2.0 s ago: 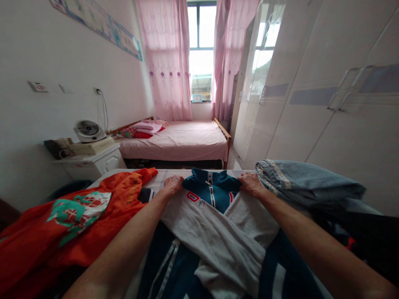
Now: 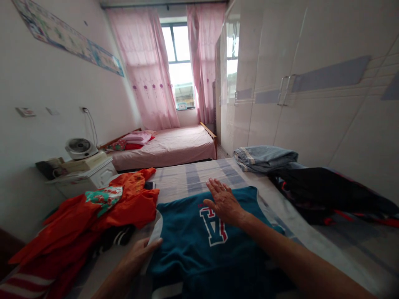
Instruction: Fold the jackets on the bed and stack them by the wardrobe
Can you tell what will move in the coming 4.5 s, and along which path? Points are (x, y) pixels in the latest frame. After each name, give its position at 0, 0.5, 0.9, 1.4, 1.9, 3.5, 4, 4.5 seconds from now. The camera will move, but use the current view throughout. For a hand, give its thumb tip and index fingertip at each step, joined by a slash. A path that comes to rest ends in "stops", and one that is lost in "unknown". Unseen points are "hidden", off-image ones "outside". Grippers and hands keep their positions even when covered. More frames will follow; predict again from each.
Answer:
teal and grey jacket: (213, 237) (219, 243) (250, 231) (258, 226) (258, 224) (299, 157) (318, 183) (326, 184)
left hand: (161, 237)/(163, 242) (178, 227)/(178, 214) (261, 196)/(255, 180) (260, 245)/(259, 220) (257, 249)/(260, 228) (235, 229)/(242, 213) (239, 231)/(242, 219) (239, 232)/(242, 222)
right hand: (204, 202)/(206, 186) (210, 222)/(209, 206) (269, 190)/(252, 194) (268, 205)/(259, 195) unknown

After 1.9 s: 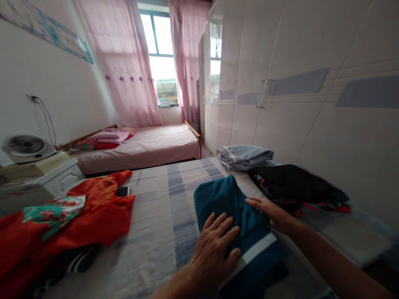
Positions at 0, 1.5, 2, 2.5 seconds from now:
teal and grey jacket: (240, 226) (276, 156) (290, 179) (296, 180)
left hand: (239, 252)/(241, 229) (217, 234)/(224, 216) (222, 234)/(225, 221) (221, 235)/(224, 224)

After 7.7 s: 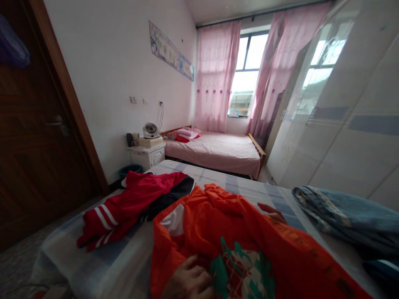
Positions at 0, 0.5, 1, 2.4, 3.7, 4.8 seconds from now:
orange hooded jacket: (240, 248) (288, 269) (239, 233) (233, 234) (234, 223) (241, 228)
left hand: (217, 295)/(214, 291) (216, 217)/(223, 232) (203, 204)/(199, 198) (203, 231)/(203, 224) (222, 237)/(229, 225) (181, 232)/(189, 224)

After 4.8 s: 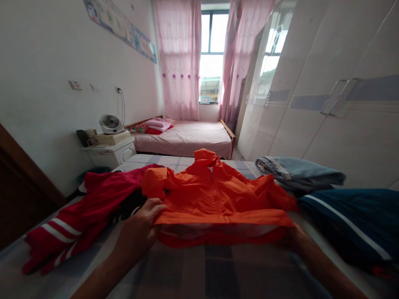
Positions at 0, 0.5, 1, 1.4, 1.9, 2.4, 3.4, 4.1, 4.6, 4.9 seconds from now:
orange hooded jacket: (217, 201) (220, 196) (215, 185) stops
left hand: (160, 219)/(168, 210) (159, 209)/(170, 202) (184, 224)/(190, 213) (216, 191)/(216, 185) (211, 192)/(212, 184) stops
right hand: (281, 214)/(270, 211) (300, 200)/(300, 181) (296, 235)/(287, 209) (218, 188)/(217, 179) (223, 194)/(220, 187) (223, 195)/(220, 188) unknown

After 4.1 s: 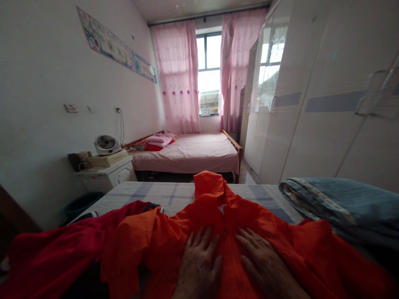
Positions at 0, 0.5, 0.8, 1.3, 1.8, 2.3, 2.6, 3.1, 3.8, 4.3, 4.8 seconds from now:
orange hooded jacket: (228, 253) (228, 253) (228, 253) outside hidden outside outside outside outside outside outside
left hand: (221, 257)/(220, 237) (221, 257)/(221, 237) (221, 257)/(220, 237) (162, 248)/(160, 223) (40, 273)/(72, 256) outside outside outside outside unknown
right hand: (242, 256)/(235, 237) (243, 254)/(235, 237) (243, 254)/(236, 237) (243, 253)/(236, 236) (244, 254)/(236, 237) (244, 258)/(237, 240) (226, 235)/(215, 209) (198, 210)/(193, 199) (205, 265)/(203, 265) outside/(207, 275) outside

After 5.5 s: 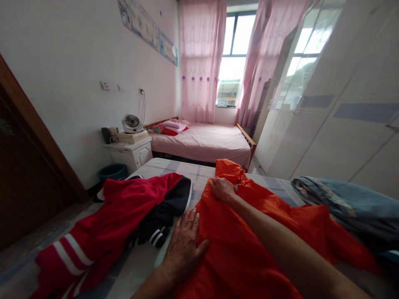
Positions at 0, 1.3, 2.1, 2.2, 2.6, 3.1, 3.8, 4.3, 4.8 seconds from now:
orange hooded jacket: (240, 241) (243, 246) (254, 257) (255, 258) (262, 264) (252, 258) (251, 253) (246, 249) (252, 250)
left hand: (206, 241)/(199, 215) (205, 237)/(196, 214) (233, 254)/(234, 235) (243, 265)/(246, 243) (274, 289)/(274, 274) (235, 256)/(235, 246) (250, 220)/(253, 208) (230, 216)/(226, 208) (271, 198)/(264, 194)
right hand: (211, 181)/(214, 187) (217, 196)/(213, 187) unknown

